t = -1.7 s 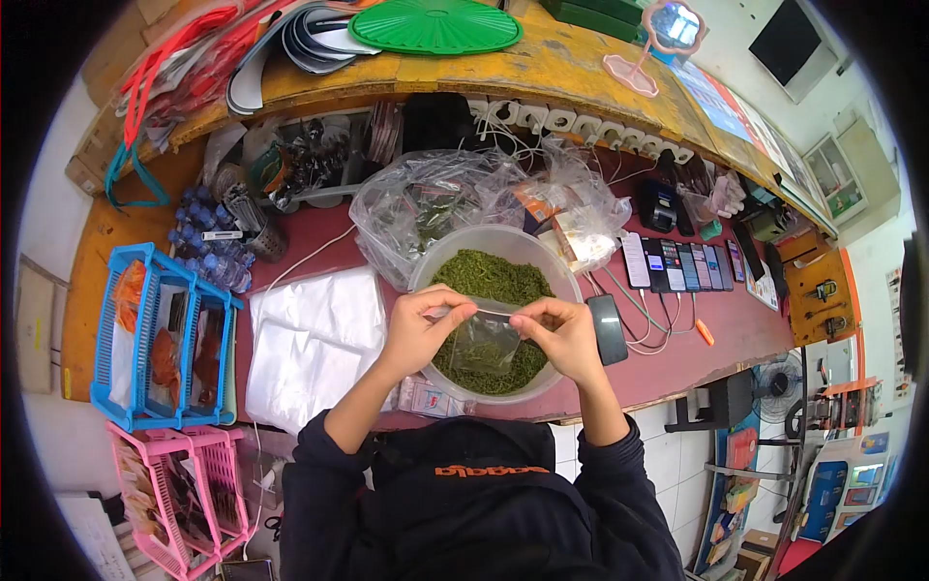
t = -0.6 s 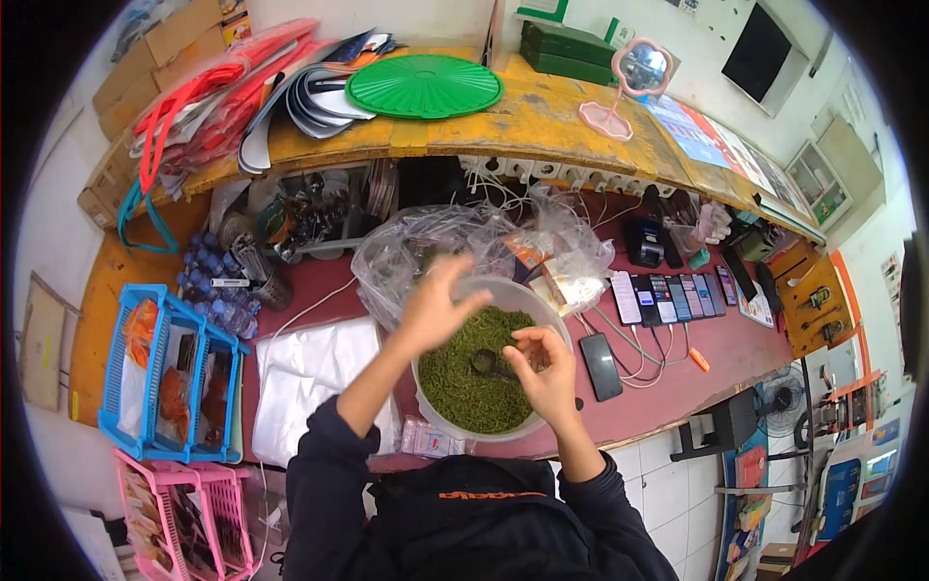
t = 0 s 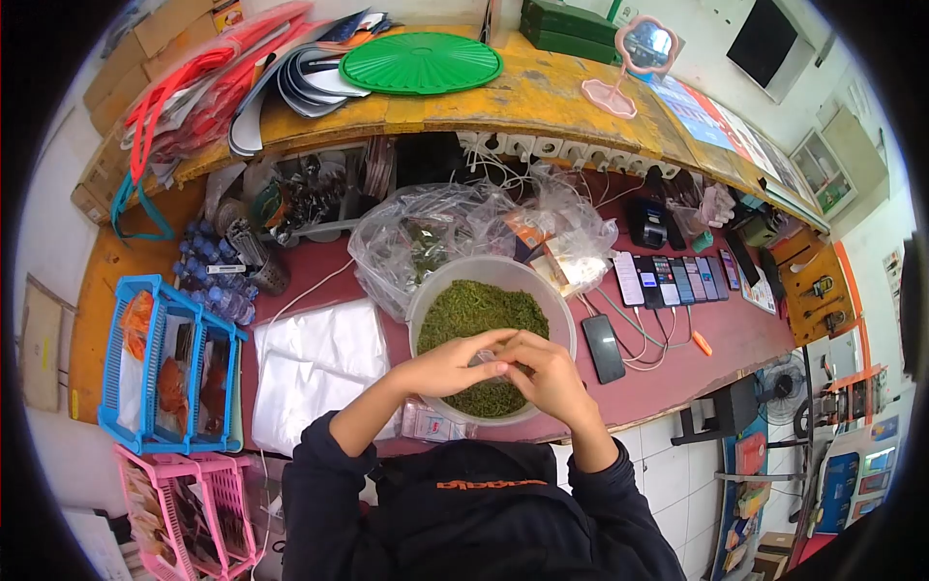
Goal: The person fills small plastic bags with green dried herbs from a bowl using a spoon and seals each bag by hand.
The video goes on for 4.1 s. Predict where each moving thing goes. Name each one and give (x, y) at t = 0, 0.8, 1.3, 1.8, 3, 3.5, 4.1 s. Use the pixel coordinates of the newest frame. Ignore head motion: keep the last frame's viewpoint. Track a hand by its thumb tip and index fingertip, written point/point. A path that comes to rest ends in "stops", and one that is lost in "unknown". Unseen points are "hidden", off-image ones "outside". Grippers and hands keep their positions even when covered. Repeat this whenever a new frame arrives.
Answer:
black long-handled spoon: (499, 348) (499, 348) (499, 348) (504, 352) (510, 355) (539, 338) (549, 336)
small clear zip bag: (486, 357) (487, 343) (490, 364) (452, 331) (441, 312) (456, 326) (472, 327)
left hand: (506, 366)/(516, 329) (510, 368)/(500, 373) (475, 370)/(469, 351) (462, 349)/(454, 305) (458, 332)/(433, 291) (472, 347)/(453, 300) (490, 350)/(466, 304)
right hand: (498, 365)/(501, 359) (504, 372)/(518, 386) (520, 371)/(527, 366) (519, 362)/(520, 352) (527, 362)/(529, 357) (543, 342)/(546, 334) (565, 345)/(568, 334)

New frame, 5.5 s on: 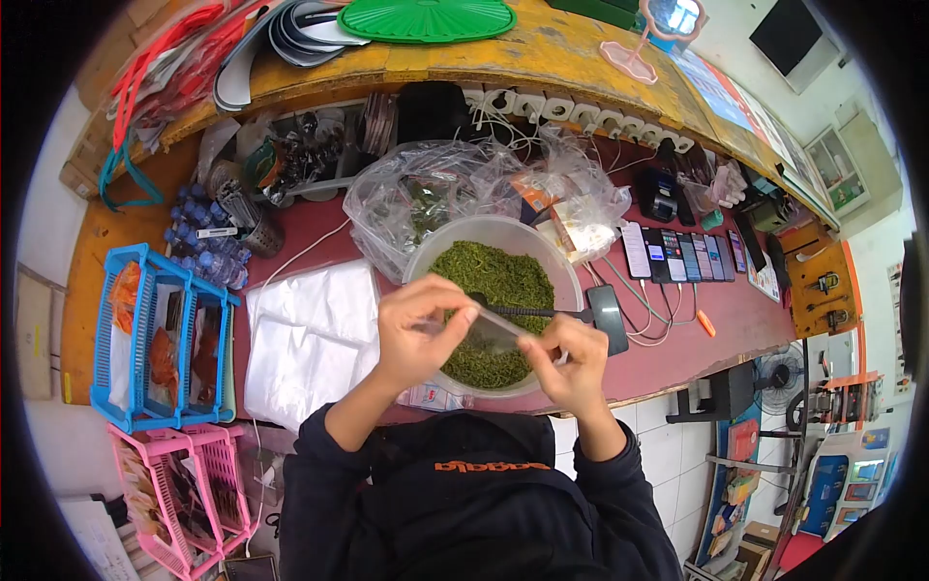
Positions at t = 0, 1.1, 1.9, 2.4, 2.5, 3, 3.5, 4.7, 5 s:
black long-handled spoon: (528, 312) (528, 312) (528, 312) (504, 313) (499, 315) (508, 342) (542, 309) (521, 304) (521, 304)
small clear zip bag: hidden (512, 293) (489, 344) (445, 296) (428, 282) (430, 276) (476, 306) (488, 348) (458, 262)
left hand: (469, 308)/(469, 306) (516, 335)/(505, 326) (471, 348)/(461, 338) (454, 315)/(448, 265) (436, 308)/(425, 253) (447, 306)/(430, 245) (500, 331)/(485, 277) (486, 327)/(485, 324) (433, 226)/(431, 226)
right hand: (524, 340)/(540, 352) (507, 332)/(519, 337) (525, 358)/(519, 341) (509, 318)/(507, 309) (507, 324)/(498, 317) (517, 348)/(516, 340) (550, 315)/(550, 310) (501, 333)/(506, 329) (551, 327)/(558, 335)

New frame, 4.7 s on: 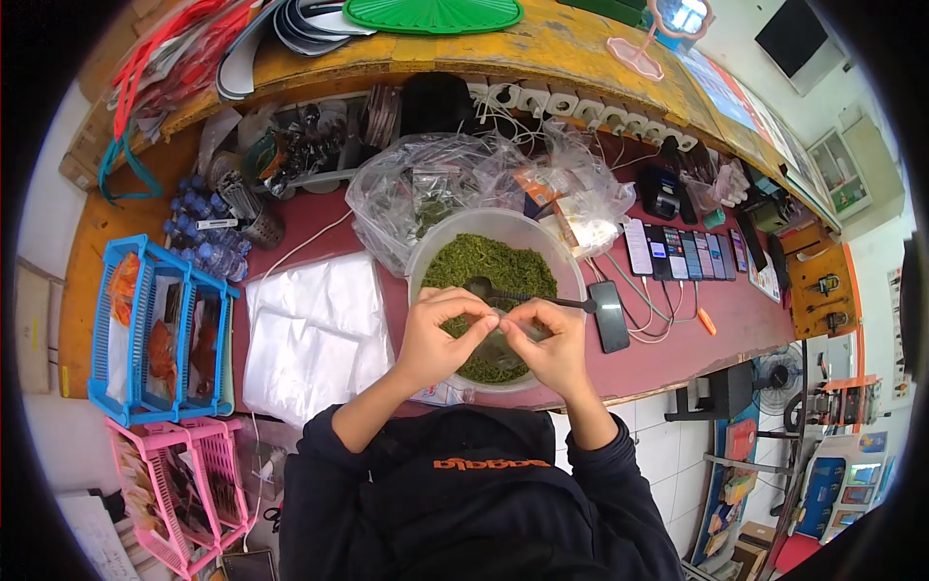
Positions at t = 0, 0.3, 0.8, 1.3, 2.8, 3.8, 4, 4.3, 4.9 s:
small clear zip bag: (492, 341) (463, 253) hidden hidden hidden hidden hidden hidden hidden
stack of small zip bags: hidden hidden hidden hidden (487, 421) (464, 426) (464, 419) (479, 401) (470, 354)
left hand: (490, 321)/(490, 317) (439, 217)/(436, 217) (422, 365)/(410, 368) (456, 411)/(452, 370) (481, 406)/(503, 406) (490, 374)/(510, 382) (505, 370)/(521, 364) (506, 387)/(522, 363) (502, 331)/(520, 316)
right hand: (505, 327)/(510, 322) (556, 322)/(564, 329) (474, 392)/(478, 375) (469, 388)/(471, 388) (481, 450)/(478, 441) (488, 400)/(490, 370) (482, 397)/(488, 372) (502, 384)/(500, 368) (510, 350)/(511, 340)

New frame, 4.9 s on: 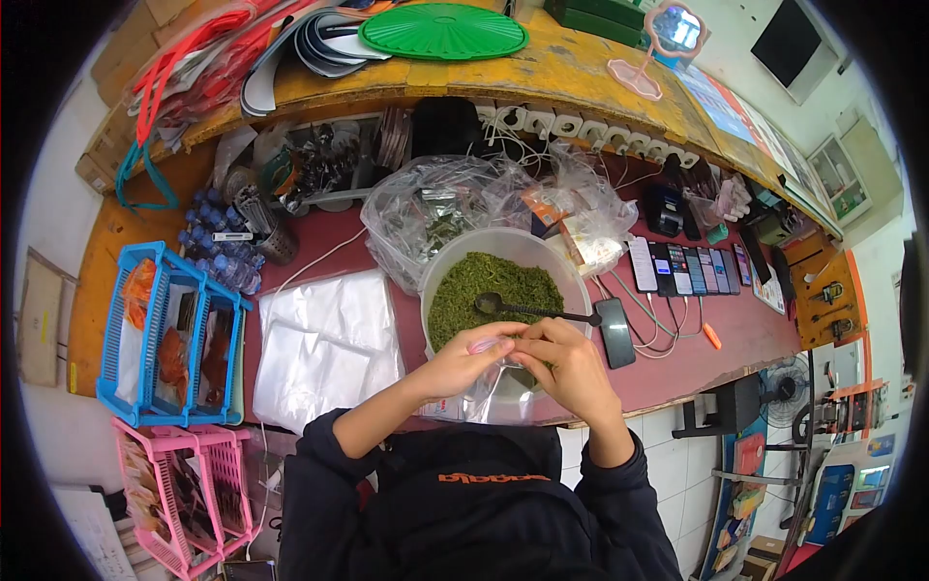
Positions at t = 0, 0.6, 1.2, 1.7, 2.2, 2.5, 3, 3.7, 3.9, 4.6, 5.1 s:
black long-handled spoon: (534, 311) (534, 311) (534, 311) (540, 314) (531, 332) (531, 274) (510, 292) (520, 316) (524, 325) (538, 344) (543, 351)
stack of small zip bags: (480, 363) (475, 360) (469, 350) (475, 340) (384, 312) (382, 311) (360, 312) (373, 323) (374, 320) (396, 322) (430, 315)
small clear zip bag: (508, 395) (504, 325) (503, 336) (505, 323) (422, 295) (420, 295) (395, 296) (413, 311) (412, 308) (432, 308) (462, 303)
left hand: (512, 341)/(528, 328) (512, 356)/(509, 352) (497, 346)/(479, 342) (507, 348)/(514, 303) (435, 328)/(421, 266) (433, 329)/(417, 261) (412, 328)/(390, 263) (427, 344)/(405, 270) (426, 338)/(402, 267) (449, 343)/(428, 269) (476, 337)/(459, 270)
right hand: (519, 359)/(520, 349) (508, 371)/(532, 375) (529, 350)/(544, 359) (530, 323)/(532, 300) (550, 342)/(552, 345) (542, 282)/(542, 285) (526, 298)/(528, 300) (552, 313)/(555, 317) (543, 331)/(546, 333) (557, 351)/(554, 351) (545, 357)/(547, 352)

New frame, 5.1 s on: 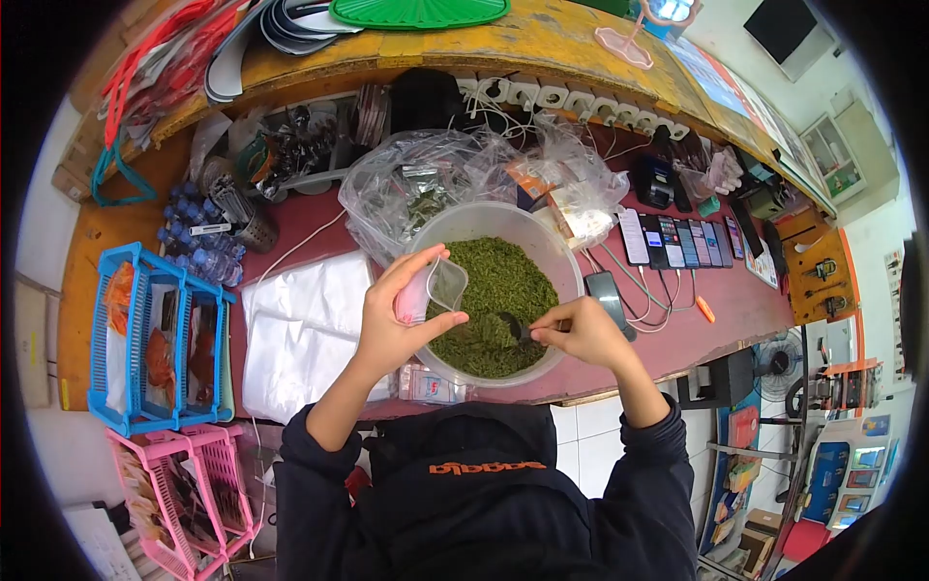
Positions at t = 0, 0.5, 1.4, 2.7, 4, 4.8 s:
black long-handled spoon: (534, 330) (565, 294) (535, 317) hidden hidden (495, 300)
stack of small zip bags: (411, 299) (464, 298) (427, 291) (433, 305) (467, 302) (472, 337)
small clear zip bag: (444, 285) (493, 290) (454, 279) (502, 297) hidden hidden
left hand: (461, 320)/(440, 249) (500, 318)/(485, 267) (462, 309)/(446, 256) (477, 300)/(479, 294) (492, 255)/(510, 248) (498, 326)/(485, 328)
right hand: (536, 337)/(538, 331) (564, 300)/(563, 286) (542, 324)/(540, 314) (527, 300)/(525, 292) (499, 282)/(519, 278) (509, 336)/(522, 354)

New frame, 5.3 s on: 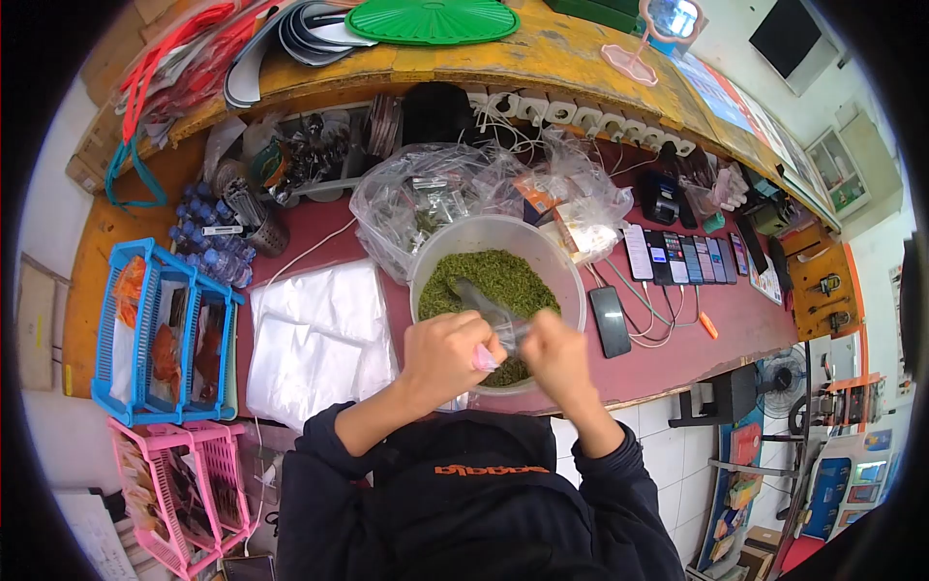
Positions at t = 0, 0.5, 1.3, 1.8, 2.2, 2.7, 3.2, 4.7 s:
black long-handled spoon: (496, 311) (496, 311) (523, 300) (545, 322) (563, 298) hidden hidden hidden
stack of small zip bags: (483, 357) (483, 346) (381, 312) (413, 301) (475, 299) (486, 325) (442, 305) (482, 322)
small clear zip bag: (493, 317) (510, 333) (420, 293) (444, 285) (496, 288) (500, 301) (497, 320) hidden
left hand: (494, 338)/(479, 343) (505, 346)/(503, 313) (431, 322)/(419, 262) (454, 314)/(446, 255) (502, 317)/(488, 271) (500, 326)/(486, 273) (482, 310)/(482, 305) (506, 302)/(526, 301)
right hand: (528, 327)/(535, 333) (526, 351)/(522, 332) (550, 307)/(540, 303) (555, 323)/(560, 318) (571, 306)/(578, 303) (511, 324)/(515, 310) (517, 320)/(523, 317) (513, 315)/(518, 308)

